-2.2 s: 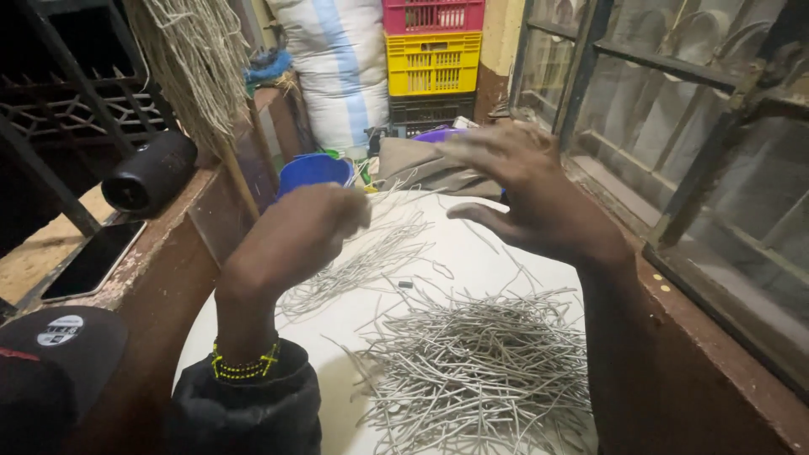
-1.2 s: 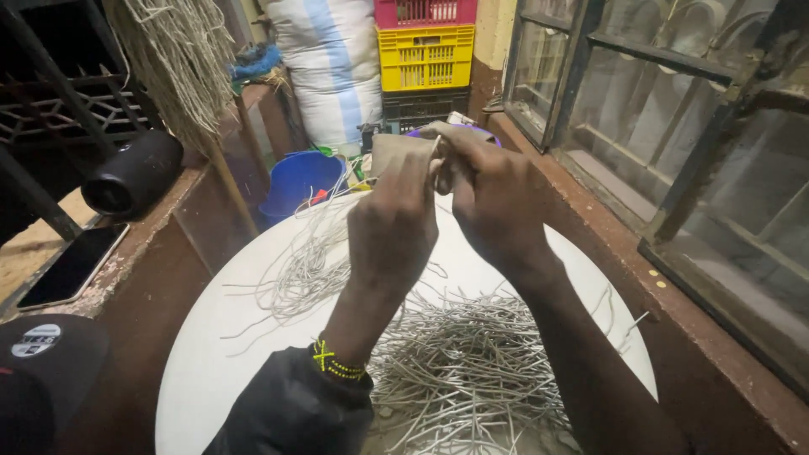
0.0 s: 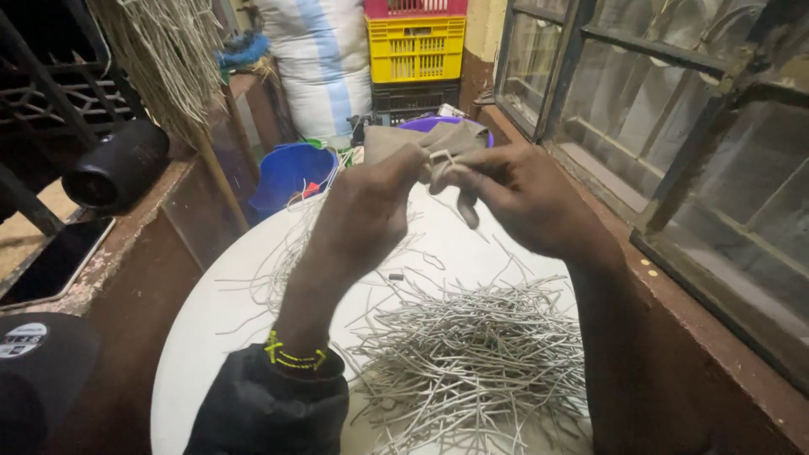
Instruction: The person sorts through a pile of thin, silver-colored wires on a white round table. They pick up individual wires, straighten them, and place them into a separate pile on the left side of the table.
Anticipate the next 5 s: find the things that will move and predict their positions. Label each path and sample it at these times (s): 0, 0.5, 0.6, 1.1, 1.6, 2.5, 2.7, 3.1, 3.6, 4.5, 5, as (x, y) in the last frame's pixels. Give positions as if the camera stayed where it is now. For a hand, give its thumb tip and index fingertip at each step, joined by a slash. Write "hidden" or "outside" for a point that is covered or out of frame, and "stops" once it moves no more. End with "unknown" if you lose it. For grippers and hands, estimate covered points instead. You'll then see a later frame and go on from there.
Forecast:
thin silver wire: (439, 155) (399, 144) (397, 137) (438, 199) hidden hidden hidden hidden hidden hidden hidden
thin wavy silver wire: (468, 206) (468, 206) (468, 206) (468, 206) (468, 206) (457, 216) (459, 183) (460, 177) (438, 168) (429, 171) (449, 197)
left hand: (409, 172)/(425, 180) (372, 172)/(392, 166) (374, 171)/(403, 162) (421, 168)/(410, 180) (369, 245)/(366, 227) (359, 226)/(365, 217) (372, 199)/(376, 169) (394, 183)/(395, 178) (410, 183)/(404, 188) (383, 185)/(394, 195) (414, 203)/(425, 222)
right hand: (446, 170)/(438, 187) (467, 262)/(488, 280) (470, 275)/(487, 286) (463, 230)/(436, 220) (495, 247)/(495, 243) (479, 226)/(487, 224) (499, 201)/(508, 202) (508, 204)/(501, 193) (449, 185)/(441, 194) (447, 186)/(429, 191) (467, 214)/(445, 220)

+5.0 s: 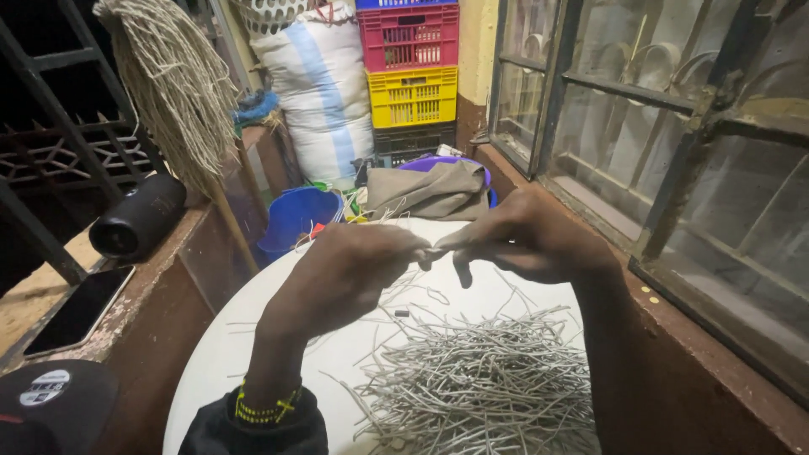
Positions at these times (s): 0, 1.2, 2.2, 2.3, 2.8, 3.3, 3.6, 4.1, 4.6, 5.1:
thin wavy silver wire: (432, 249) (425, 307) (534, 193) (536, 199) hidden hidden hidden hidden hidden hidden
left hand: (410, 248)/(421, 265) (417, 303)/(400, 337) (440, 311)/(502, 306) (489, 345)/(503, 350) (370, 289)/(379, 284) (342, 294)/(349, 296) (297, 297)/(279, 307) (277, 303)/(284, 306) (288, 291)/(291, 286) (255, 351)/(258, 347)
right hand: (458, 257)/(438, 263) (445, 308)/(435, 324) (540, 208)/(528, 209) (550, 217)/(533, 208) (460, 343)/(470, 341) (462, 309)/(443, 298) (466, 309)/(442, 297) (466, 311)/(445, 300) (469, 307)/(452, 297) (470, 307)/(479, 313)

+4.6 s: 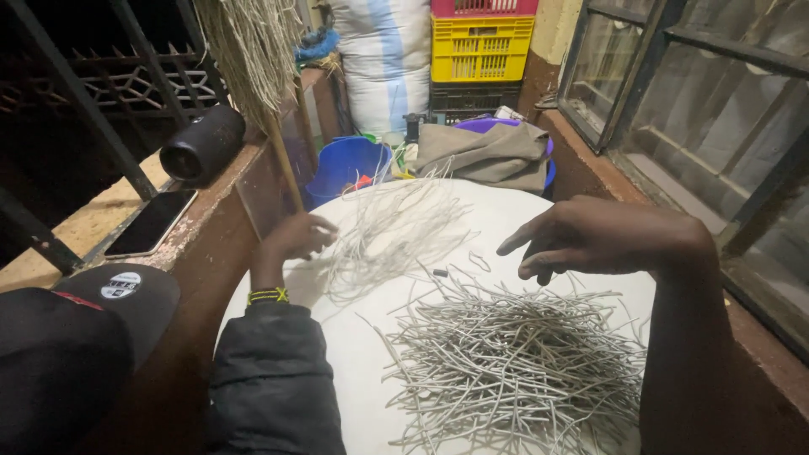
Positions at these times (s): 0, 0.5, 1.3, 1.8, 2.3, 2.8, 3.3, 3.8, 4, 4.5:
long thin silver wire: hidden hidden (337, 258) (323, 196) (313, 173) (266, 167) (97, 118) (114, 95) (156, 97) (258, 64)
left hand: (335, 238)/(337, 234) (300, 289)/(303, 286) (323, 258)/(323, 259) (316, 199)/(326, 211) (304, 168)/(308, 189) (258, 168)/(263, 174) (71, 112)/(70, 138) (93, 79)/(106, 105) (139, 84)/(157, 106) (233, 55)/(255, 65)
right hand: (522, 277)/(503, 265) (523, 277)/(530, 285) (524, 282)/(502, 268) (529, 275)/(509, 265) (448, 241)/(435, 198) (407, 215)/(406, 212) (415, 226)/(422, 224) (385, 253)/(385, 233) (400, 252)/(377, 229) (582, 125)/(577, 96)

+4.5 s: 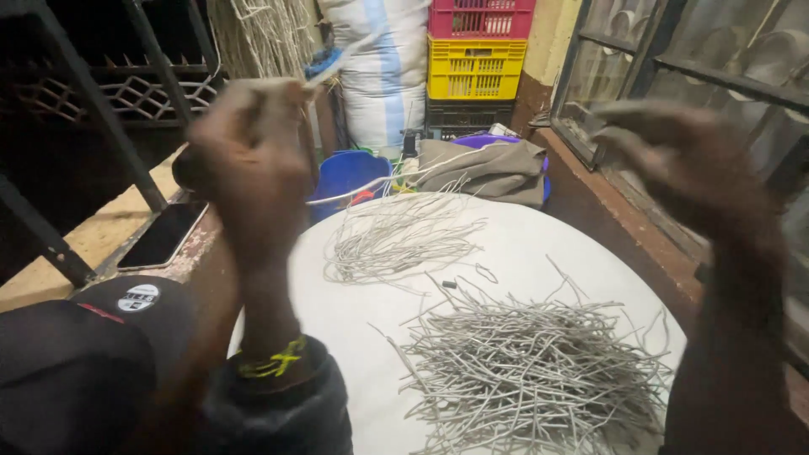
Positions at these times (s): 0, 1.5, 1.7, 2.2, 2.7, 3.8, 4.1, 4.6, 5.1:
long thin silver wire: (311, 85) (517, 232) (516, 188) (515, 198) (504, 176) (511, 167) (503, 192) (550, 234) (561, 189)
left hand: (291, 77)/(307, 85) (513, 222)/(505, 238) (514, 184)/(497, 202) (507, 196)/(501, 208) (483, 189)/(484, 188) (494, 176)/(488, 201) (467, 197)/(476, 213) (522, 240)/(546, 233) (549, 197)/(552, 239)
right hand: (597, 145)/(591, 118) (532, 239)/(527, 237) (524, 194)/(519, 193) (526, 212)/(522, 223) (510, 196)/(509, 195) (518, 182)/(520, 205) (509, 210)/(511, 199) (571, 235)/(561, 248) (573, 174)/(562, 221)

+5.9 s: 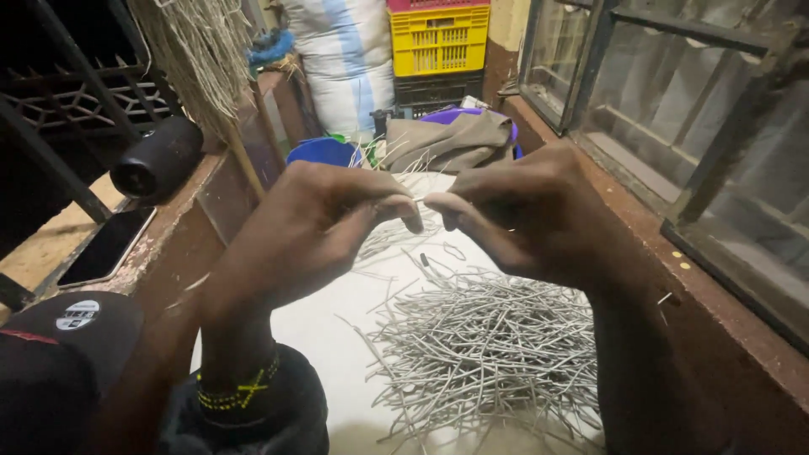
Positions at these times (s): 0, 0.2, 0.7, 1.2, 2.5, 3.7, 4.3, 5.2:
long thin silver wire: (421, 200) (416, 202) (431, 216) (440, 133) (275, 174) (456, 168) (466, 101) (439, 125)
left hand: (393, 211)/(422, 233) (380, 222)/(395, 222) (415, 230)/(437, 230) (413, 130)/(434, 144) (101, 56)/(127, 84) (419, 171)/(421, 180) (441, 134)/(449, 113) (355, 155)/(405, 129)
right hand: (431, 216)/(431, 228) (424, 210)/(462, 232) (441, 235)/(435, 227) (455, 133)/(456, 124) (426, 175)/(430, 183) (471, 187)/(451, 174) (497, 87)/(473, 63) (487, 121)/(471, 108)

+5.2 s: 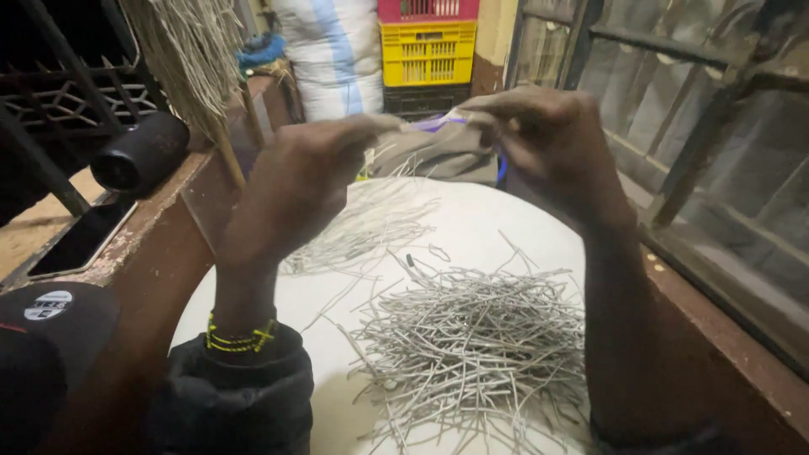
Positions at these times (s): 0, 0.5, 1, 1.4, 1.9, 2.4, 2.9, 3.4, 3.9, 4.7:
long thin silver wire: (430, 123) (433, 188) (458, 182) (441, 157) hidden hidden hidden hidden hidden hidden
thin silver wire piece: hidden hidden hidden hidden (438, 256) (428, 191) (434, 201) (433, 206) (440, 219) (429, 237)
left hand: (347, 150)/(397, 125) (385, 180)/(416, 192) (446, 179)/(462, 192) (434, 157)/(447, 181) (421, 249)/(434, 256) (414, 194)/(423, 196) (414, 211)/(423, 213) (426, 217)/(426, 228) (432, 232)/(440, 240) (421, 233)/(431, 274)
right hand: (476, 120)/(460, 107) (448, 207)/(451, 210) (473, 185)/(456, 189) (448, 156)/(462, 192) (449, 246)/(448, 246) (438, 194)/(435, 206) (437, 200)/(444, 215) (433, 193)/(442, 222) (446, 210)/(442, 235) (436, 226)/(445, 268)

